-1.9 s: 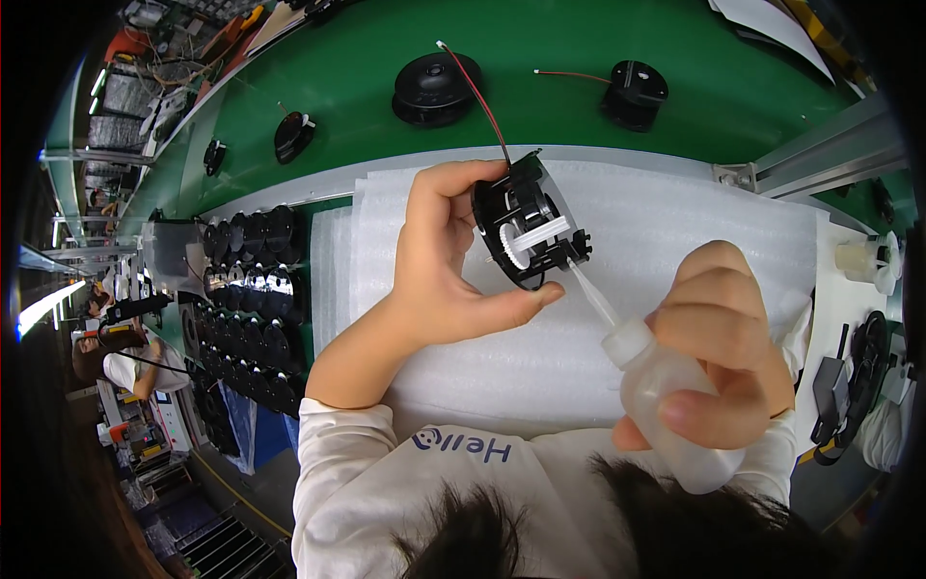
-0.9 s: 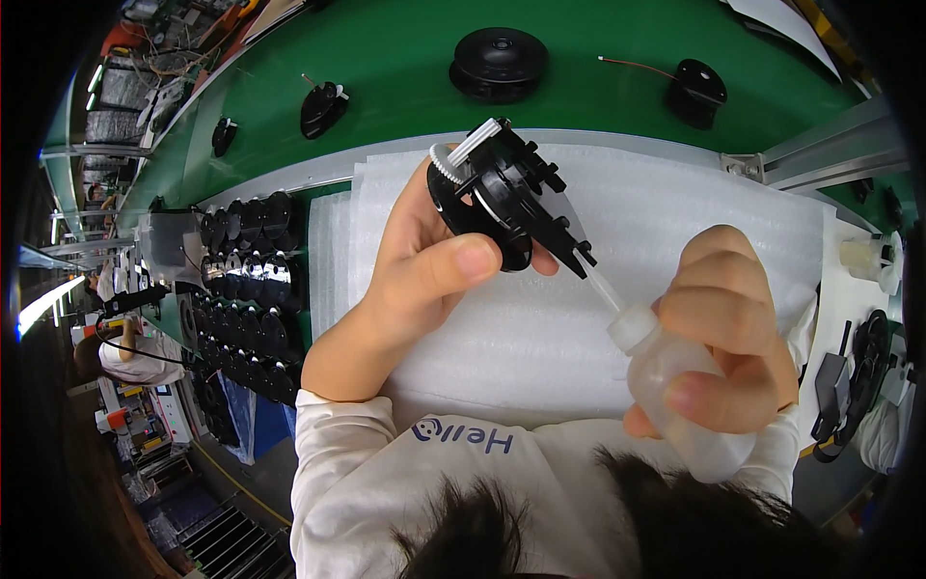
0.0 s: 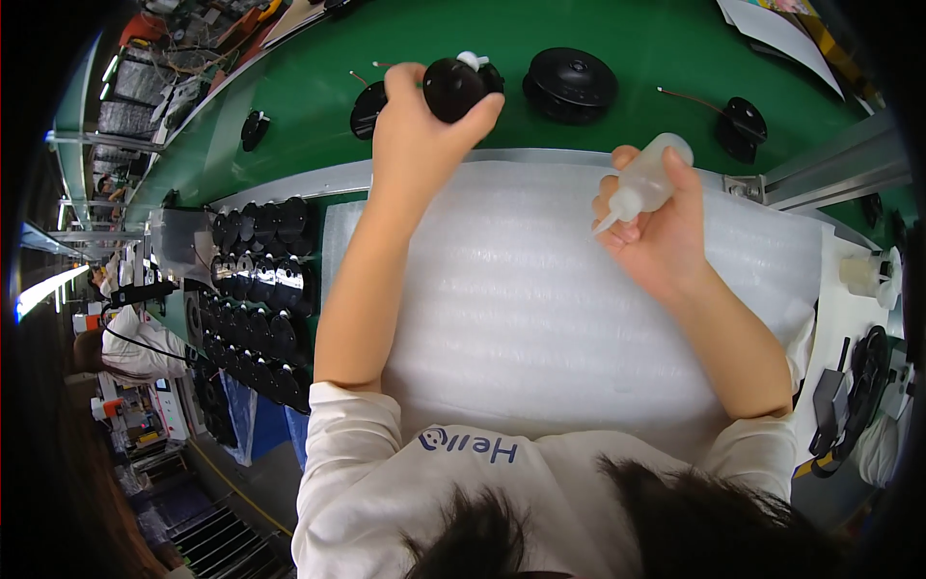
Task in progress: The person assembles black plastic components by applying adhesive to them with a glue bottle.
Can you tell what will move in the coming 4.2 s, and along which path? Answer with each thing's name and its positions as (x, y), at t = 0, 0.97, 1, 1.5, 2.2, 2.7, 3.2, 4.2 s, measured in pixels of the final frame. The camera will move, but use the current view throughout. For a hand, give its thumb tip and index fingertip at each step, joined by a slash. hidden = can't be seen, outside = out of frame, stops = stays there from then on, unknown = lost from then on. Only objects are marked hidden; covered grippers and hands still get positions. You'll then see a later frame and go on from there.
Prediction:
translucent glue bottle: (648, 177) (636, 170) (638, 171) (756, 395) (712, 387) (699, 399) (683, 406) (684, 398)
black geared component with wire: (459, 88) (533, 88) stops
black geared component with wire: (369, 110) (414, 102) (411, 103) (520, 193) (547, 239) (533, 233) (523, 227) (518, 229)
left hand: (503, 106)/(436, 79) (444, 118)/(402, 103) (439, 120)/(394, 103) (516, 246)/(497, 186) (539, 297)/(550, 287) (530, 275)/(527, 249) (543, 289)/(486, 200) (471, 249)/(497, 183)
right hand: (680, 146)/(628, 166) (668, 138)/(615, 166) (670, 140)/(617, 167) (712, 470)/(778, 336) (641, 438)/(710, 344) (633, 441)/(694, 369) (624, 443)/(672, 382) (625, 428)/(671, 373)

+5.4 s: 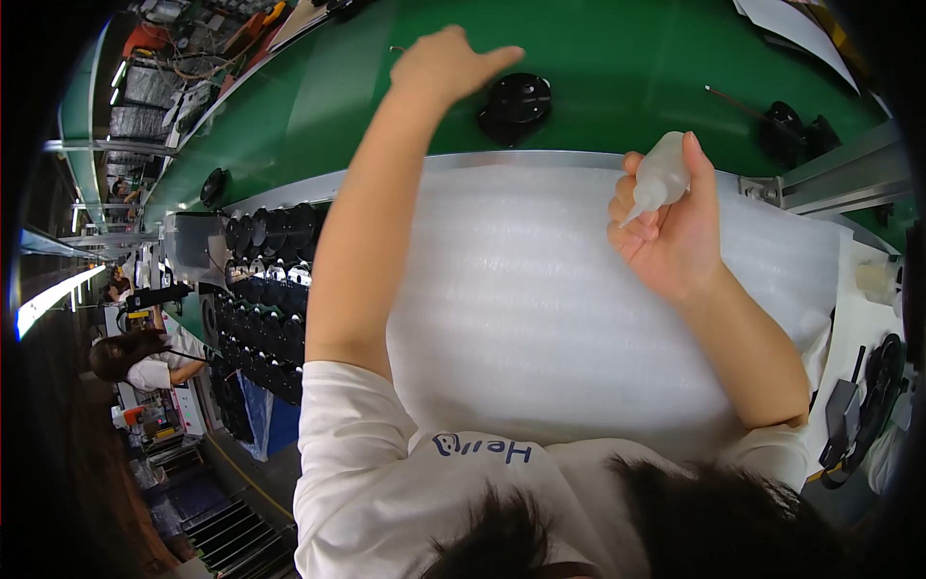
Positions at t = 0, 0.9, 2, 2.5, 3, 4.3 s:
translucent glue bottle: (661, 174) (764, 276) (678, 424) (674, 431) (677, 438) (713, 386)
black geared component with wire: hidden (498, 224) (517, 273) (499, 276) (498, 292) (462, 284)
left hand: (507, 64)/(450, 49) (517, 251)/(456, 199) (509, 290)/(516, 262) (545, 301)/(484, 233) (548, 331)/(499, 223) (475, 303)/(487, 209)
right hand: (687, 134)/(635, 168) (809, 353)/(706, 175) (618, 468)/(669, 393) (614, 468)/(658, 408) (618, 470)/(660, 424) (638, 457)/(681, 352)

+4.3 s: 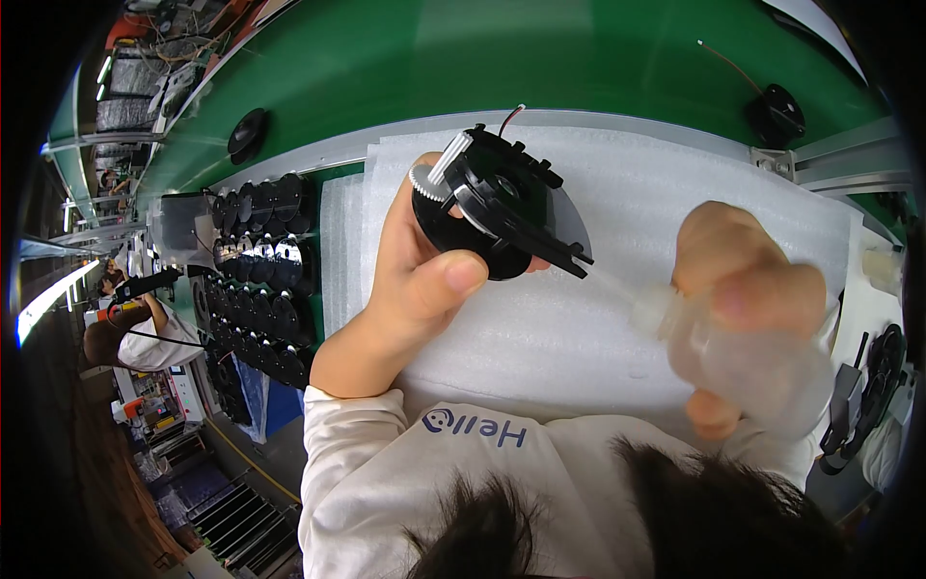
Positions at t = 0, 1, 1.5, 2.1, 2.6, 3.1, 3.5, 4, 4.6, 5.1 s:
translucent glue bottle: (741, 362) (706, 219) (687, 174) (706, 161) (697, 139) (689, 137) (688, 131) (696, 138) (780, 228) (781, 298)
black geared component with wire: (489, 203) (509, 167) (510, 179) (403, 29) (370, 96) stops
black geared component with wire: hidden hidden hidden hidden hidden hidden (298, 264) (303, 241) (489, 187) (554, 264)
left hand: (479, 265)/(490, 165) (472, 214)/(488, 150) (487, 227)/(496, 155) (500, 43)/(429, 34) (454, 156)/(417, 135) (357, 268)/(334, 255) (313, 262)/(284, 262) (325, 237)/(291, 242) (505, 242)/(430, 161) (537, 320)/(530, 338)

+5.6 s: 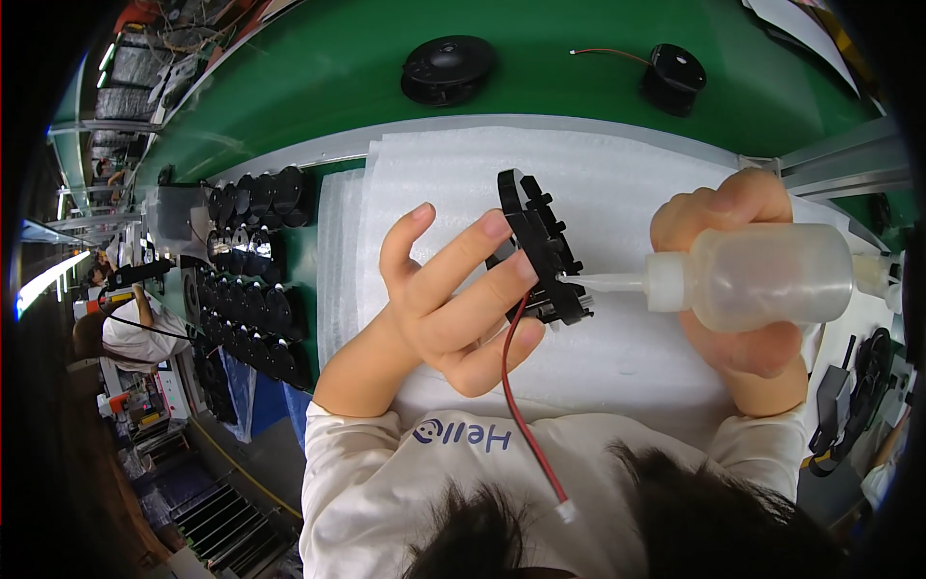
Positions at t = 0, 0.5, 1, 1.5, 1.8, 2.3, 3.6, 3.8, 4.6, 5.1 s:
translucent glue bottle: (760, 276) (758, 270) (761, 265) (760, 292) (757, 343) (717, 412) (687, 412) (682, 412) (681, 399) (672, 210)
black geared component with wire: (541, 250) (552, 263) (557, 267) (551, 260) (545, 257) (532, 253) (523, 255) (519, 247) (495, 224) (486, 208)
left hand: (527, 309)/(524, 322) (539, 319)/(535, 342) (545, 322)/(540, 343) (538, 319)/(533, 336) (534, 319)/(528, 336) (518, 291)/(526, 278) (541, 337)/(487, 202) (529, 323)/(490, 191) (480, 277)/(477, 184) (465, 249)/(467, 172)
right hand: (787, 419)/(713, 201) (788, 415)/(713, 202) (796, 386)/(711, 179) (770, 434)/(722, 223) (716, 465)/(732, 283) (656, 481)/(705, 376) (634, 454)/(680, 398) (629, 448)/(672, 394) (625, 436)/(672, 375) (733, 219)/(642, 179)

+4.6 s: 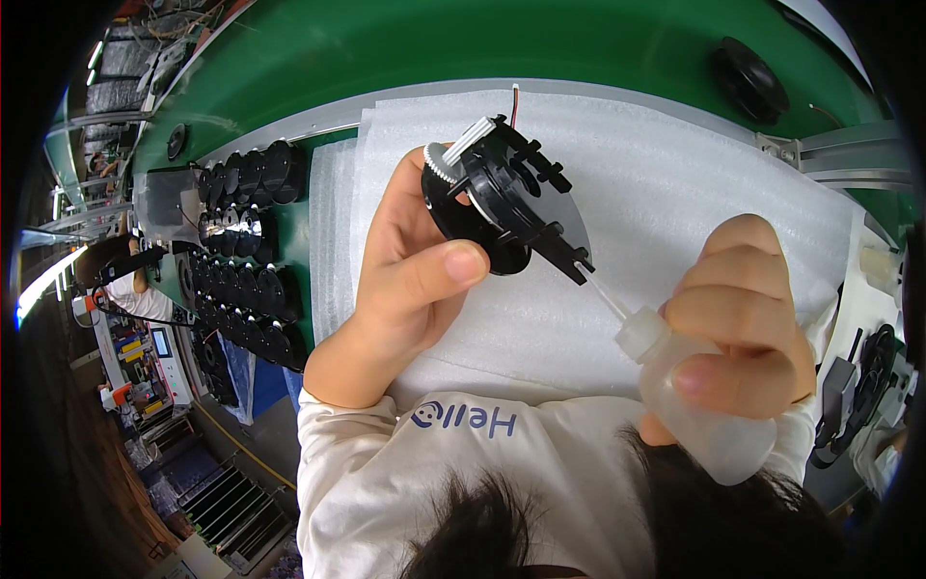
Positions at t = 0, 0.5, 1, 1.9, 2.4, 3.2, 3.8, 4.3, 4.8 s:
translucent glue bottle: (700, 400) (697, 187) (681, 178) (690, 144) (680, 135) (767, 221) (740, 356) (729, 347) (706, 369)
black geared component with wire: (499, 197) (489, 179) (462, 122) (418, 22) (436, 23) stops
black geared component with wire: (287, 169) (287, 169) (287, 169) (287, 169) (267, 175) (437, 158) (533, 220) (540, 226) (514, 215)
left hand: (482, 256)/(478, 152) (464, 224)/(466, 139) (449, 151)/(424, 104) (457, 33)/(395, 24) (307, 147)/(269, 157) (481, 190)/(439, 151) (524, 262)/(546, 289) (530, 266)/(553, 310) (517, 272)/(519, 256)
right hand: (637, 433)/(695, 375) (764, 203)/(662, 150) (756, 159)/(635, 141) (737, 127)/(658, 110) (727, 115)/(648, 102) (816, 287)/(705, 144) (659, 440)/(712, 294) (651, 416)/(689, 329) (636, 422)/(678, 325)

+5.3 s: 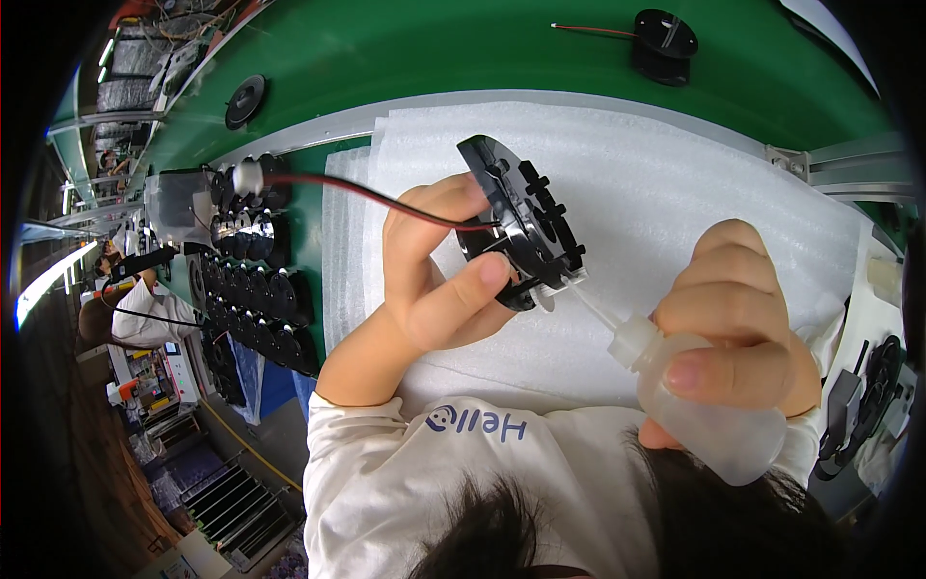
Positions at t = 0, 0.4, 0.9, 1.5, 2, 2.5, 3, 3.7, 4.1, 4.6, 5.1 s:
translucent glue bottle: (703, 402) (706, 410) (704, 401) (700, 387) (726, 224) (705, 179) (705, 177) (769, 188) (715, 358) (680, 351) (709, 339)
black geared component with wire: (519, 224) (533, 227) (527, 232) (494, 213) (484, 196) (480, 173) (473, 160) (527, 22) (572, 5) stops
left hand: (524, 268)/(500, 233) (548, 300)/(484, 183) (539, 319)/(478, 183) (453, 254)/(465, 173) (436, 235)/(457, 163) (425, 211)/(457, 147) (415, 188)/(433, 129) (545, 35)/(499, 5) (621, 343)/(649, 266) (637, 410)/(662, 301) (652, 329)/(659, 257)
right hand: (634, 443)/(676, 367) (637, 450)/(688, 394) (633, 435)/(680, 376) (635, 420)/(679, 356) (773, 256)/(669, 189) (761, 144)/(658, 141) (770, 145)/(660, 133) (826, 243)/(713, 124) (680, 346)/(727, 345) (659, 344)/(664, 400) (675, 326)/(677, 369)

